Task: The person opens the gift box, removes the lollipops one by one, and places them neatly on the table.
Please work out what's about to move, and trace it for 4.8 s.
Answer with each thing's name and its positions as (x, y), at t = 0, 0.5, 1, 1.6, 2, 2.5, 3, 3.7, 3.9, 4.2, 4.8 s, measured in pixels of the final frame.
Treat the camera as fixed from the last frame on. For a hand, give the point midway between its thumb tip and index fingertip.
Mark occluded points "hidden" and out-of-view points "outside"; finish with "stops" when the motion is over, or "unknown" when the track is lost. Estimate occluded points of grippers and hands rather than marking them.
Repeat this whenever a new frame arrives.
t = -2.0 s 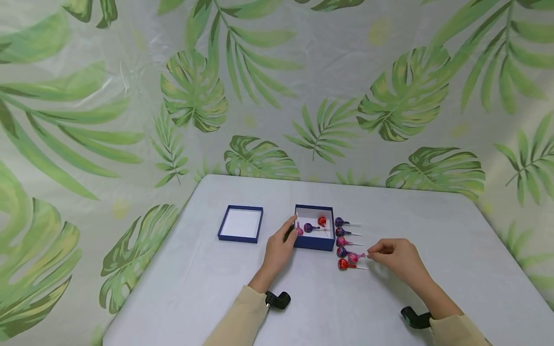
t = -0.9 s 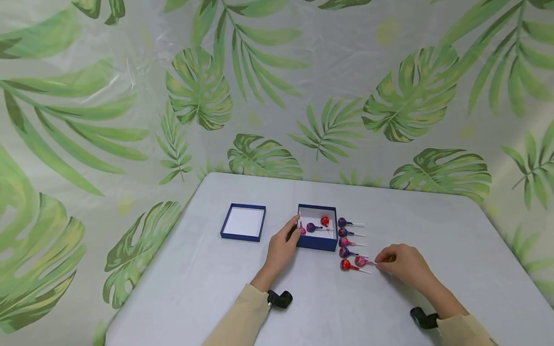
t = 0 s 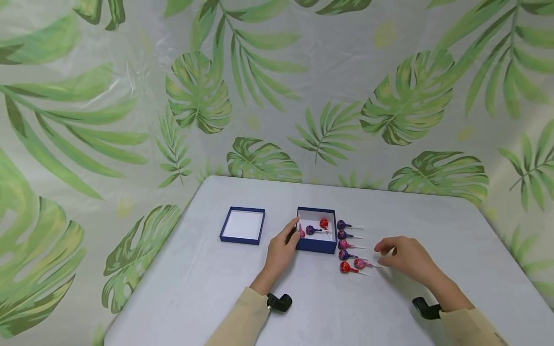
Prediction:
purple lollipop: (311, 230) (311, 230) (311, 230) (311, 230) (311, 230) (311, 230) (311, 231) (312, 224) (312, 223) (313, 218) (327, 218)
right hand: (378, 256) (367, 241) (351, 228) (330, 223) (325, 226) (326, 229) (328, 231) (329, 226) (330, 224) (330, 220) (344, 221)

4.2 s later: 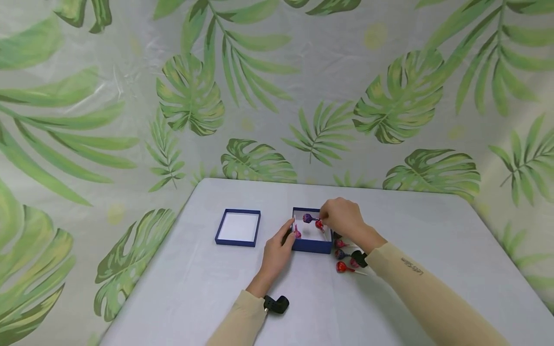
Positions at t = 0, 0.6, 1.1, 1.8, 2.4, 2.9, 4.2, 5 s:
purple lollipop: (308, 218) (322, 218) (339, 225) (349, 241) (353, 249) stops
right hand: (325, 220) (338, 221) (355, 228) (365, 244) (368, 250) (369, 251) (366, 237) (333, 220)

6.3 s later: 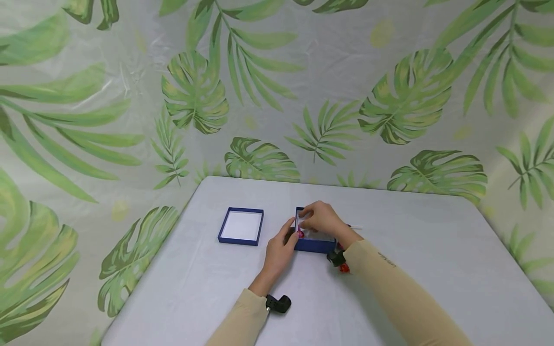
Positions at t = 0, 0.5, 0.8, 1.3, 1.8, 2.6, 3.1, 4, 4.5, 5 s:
pink lollipop: (300, 234) (300, 233) (300, 234) (300, 233) (304, 234) (314, 223) (325, 221) (347, 226) (353, 234) (353, 239)
right hand: (302, 220) (302, 222) (301, 222) (303, 224) (312, 225) (323, 214) (335, 212) (357, 218) (364, 226) (365, 231)

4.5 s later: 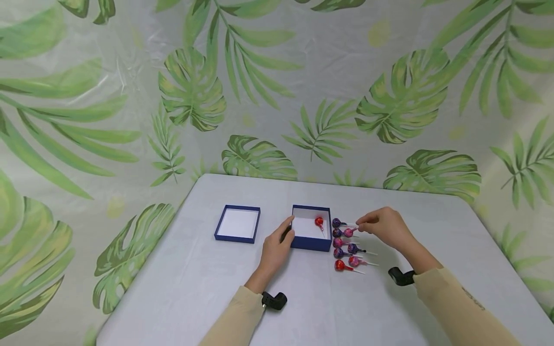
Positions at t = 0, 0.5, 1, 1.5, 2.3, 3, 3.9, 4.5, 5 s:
right hand: (360, 225) (361, 230) (365, 236) (367, 240) (368, 240) (365, 223) (344, 213) (327, 217) (320, 220)

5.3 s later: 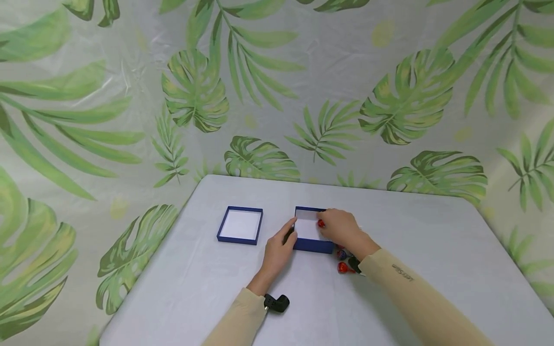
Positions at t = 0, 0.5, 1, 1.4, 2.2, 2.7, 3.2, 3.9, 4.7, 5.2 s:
red lollipop: (321, 224) (320, 225) (319, 224) (318, 224) (317, 214) (319, 207) (330, 206) (349, 215) (353, 229) (353, 230)
right hand: (323, 224) (323, 225) (324, 228) (322, 227) (318, 213) (321, 207) (333, 205) (352, 216) (358, 228) (358, 229)

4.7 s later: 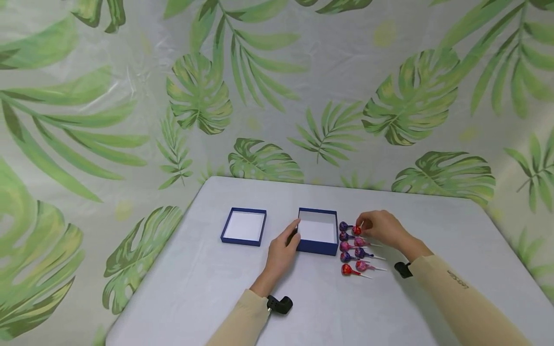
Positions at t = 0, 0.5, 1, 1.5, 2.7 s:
right hand: (361, 229) (361, 230) (364, 223) (364, 228) (369, 220)

